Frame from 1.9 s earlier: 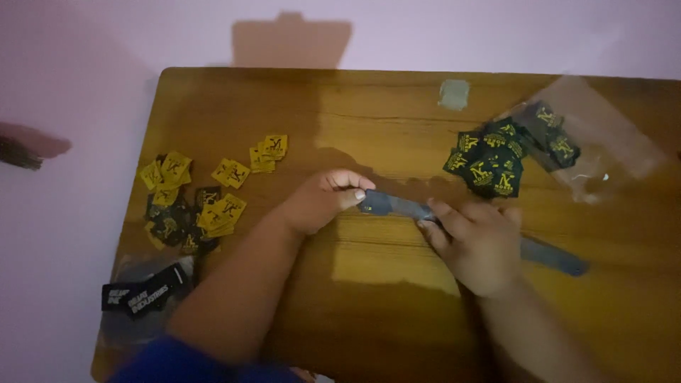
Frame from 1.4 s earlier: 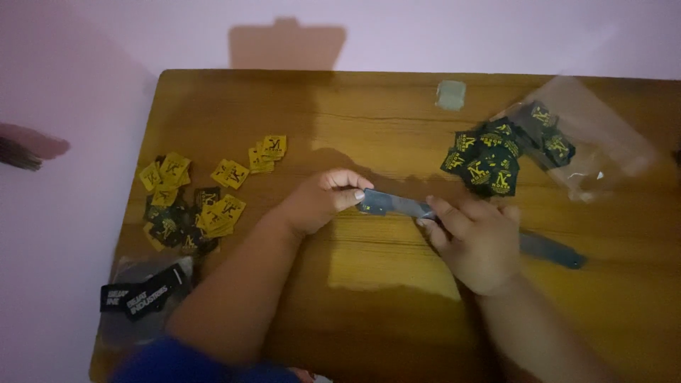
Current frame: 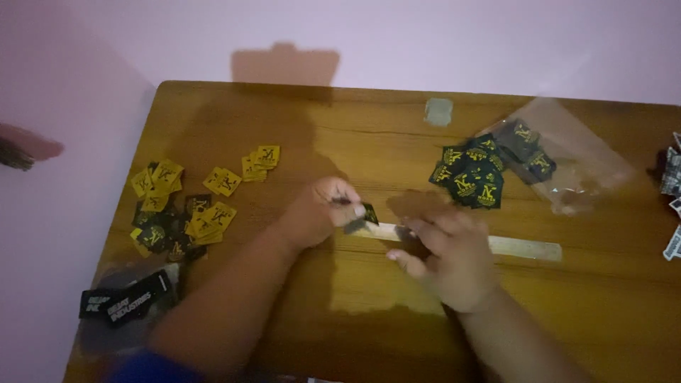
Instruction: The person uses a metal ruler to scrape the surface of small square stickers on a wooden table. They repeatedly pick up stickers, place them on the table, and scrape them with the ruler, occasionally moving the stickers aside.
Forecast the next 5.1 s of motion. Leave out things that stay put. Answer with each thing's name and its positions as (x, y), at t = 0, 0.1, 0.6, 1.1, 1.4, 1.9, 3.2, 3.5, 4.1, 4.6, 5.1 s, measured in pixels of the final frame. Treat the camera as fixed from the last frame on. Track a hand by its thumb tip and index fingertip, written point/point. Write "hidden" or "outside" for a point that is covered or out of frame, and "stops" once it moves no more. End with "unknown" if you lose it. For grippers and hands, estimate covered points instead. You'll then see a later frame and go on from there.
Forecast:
metal ruler: (455, 240) (460, 240) (460, 240) (453, 248) (455, 273) (456, 285) (443, 269) (427, 262) (413, 246) (401, 250) (401, 248)
black and yellow square sticker: (366, 214) (376, 234) (456, 195) (450, 198) stops
black and yellow square sticker: hidden hidden hidden hidden hidden (261, 193) (308, 186) (303, 188) (308, 189) (313, 198) (316, 196)
left hand: (365, 213)/(358, 201) (378, 232)/(374, 218) (369, 219)/(365, 217) (297, 167)/(285, 151) (278, 176)/(268, 167) (254, 192)/(262, 215) (305, 193)/(300, 182) (297, 188)/(292, 179) (301, 183)/(304, 179) (304, 187)/(312, 182) (301, 191)/(315, 176)
right hand: (390, 249)/(403, 219) (387, 253)/(396, 225) (461, 199)/(484, 183) (437, 264)/(440, 238) (440, 283)/(442, 252) (442, 297)/(444, 267) (453, 306)/(463, 272) (443, 279)/(448, 268) (409, 266)/(415, 243) (398, 260)/(396, 237) (394, 258)/(397, 235)

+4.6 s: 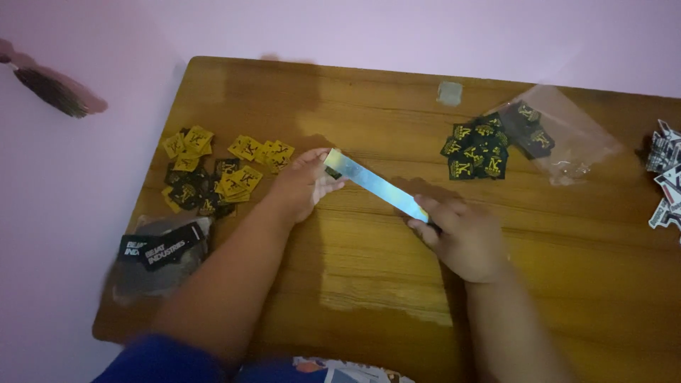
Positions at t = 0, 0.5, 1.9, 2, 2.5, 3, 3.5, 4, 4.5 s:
left hand: (328, 155)/(334, 153) (326, 157)/(336, 147) (331, 159)/(341, 148) (332, 159)/(341, 148) (329, 158)/(329, 154) (333, 171)/(335, 155) (328, 162)/(327, 151) (334, 163)/(335, 150) (335, 164)/(334, 154)

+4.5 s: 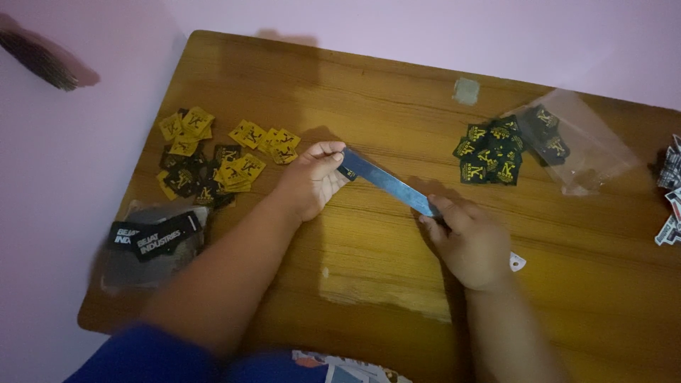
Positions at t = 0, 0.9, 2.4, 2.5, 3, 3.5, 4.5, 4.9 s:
metal ruler: (431, 209) (430, 208) (437, 208) (438, 208) (438, 206) (436, 207) (437, 208) (452, 205)
black and yellow square sticker: (350, 167) (341, 151) (352, 171) (352, 173) (347, 167) (348, 165) (353, 168) (349, 174)
left hand: (343, 157)/(343, 147) (332, 146)/(327, 145) (346, 160)/(353, 153) (345, 160)/(353, 153) (345, 160)/(345, 151) (338, 151)/(339, 152) (343, 160)/(345, 152) (348, 160)/(349, 153)
right hand: (426, 216)/(430, 193) (425, 216)/(435, 197) (429, 216)/(435, 195) (431, 217)/(437, 193) (431, 215)/(436, 194) (430, 216)/(440, 195) (429, 216)/(436, 193) (434, 209)/(444, 182)

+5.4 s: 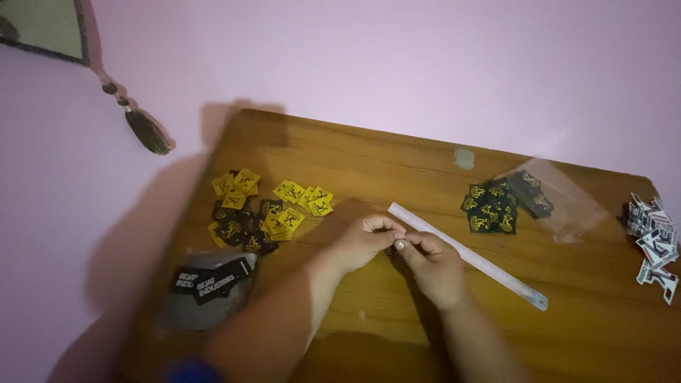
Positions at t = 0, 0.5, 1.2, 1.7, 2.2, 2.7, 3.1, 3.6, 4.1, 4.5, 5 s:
metal ruler: (466, 254) (466, 254) (466, 254) (466, 254) (466, 254) (466, 254) (466, 254) (466, 254) (466, 254) (480, 281) (476, 307)
black and yellow square sticker: (397, 245) (402, 250) (401, 255) (396, 247) (399, 258) (400, 243) (396, 257) (412, 240) (473, 220) stops
left hand: (400, 238)/(404, 234) (402, 240)/(404, 239) (405, 254)/(405, 234) (398, 233)/(397, 232) (407, 247)/(407, 243) (399, 234)/(398, 236) (401, 242)/(403, 241) (404, 241)/(407, 235) (405, 240)/(406, 244) (371, 222)/(375, 215) (326, 229)/(325, 221)
right hand: (392, 244)/(394, 239) (413, 245)/(412, 241) (408, 248)/(407, 244) (405, 252)/(409, 243) (407, 246)/(402, 246) (411, 249)/(411, 247) (404, 248)/(402, 248) (419, 247)/(419, 233) (494, 260)/(487, 246) (530, 334)/(512, 317) (499, 356)/(503, 325)

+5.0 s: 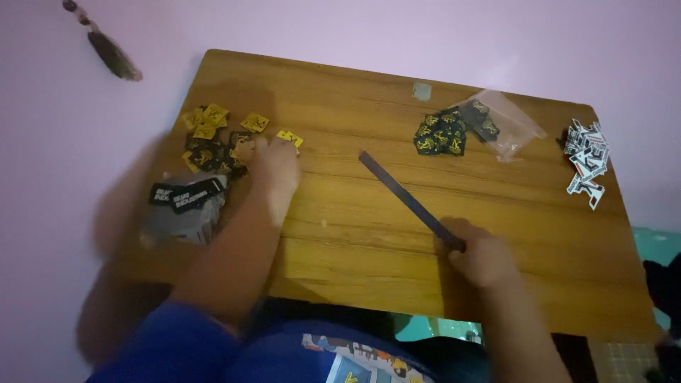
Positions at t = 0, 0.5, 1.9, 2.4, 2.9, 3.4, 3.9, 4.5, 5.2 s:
metal ruler: (425, 216) (413, 211) (398, 227) (397, 224) (397, 224) (397, 224) (390, 224) (393, 220) (386, 217)
black and yellow square sticker: hidden (291, 170) (318, 200) (319, 201) (320, 201) (310, 199) (309, 190) (315, 188) (316, 186)
left hand: (291, 155)/(292, 150) (281, 172)/(276, 168) (315, 192)/(317, 187) (316, 193)/(319, 191) (317, 195)/(319, 191) (310, 187)/(311, 185) (306, 181)/(305, 171) stops
right hand: (440, 251)/(447, 229) (426, 236)/(437, 223) (409, 246)/(422, 226) (421, 240)/(426, 221) (420, 239)/(426, 223) (416, 238)/(425, 220) (419, 245)/(422, 226) stops

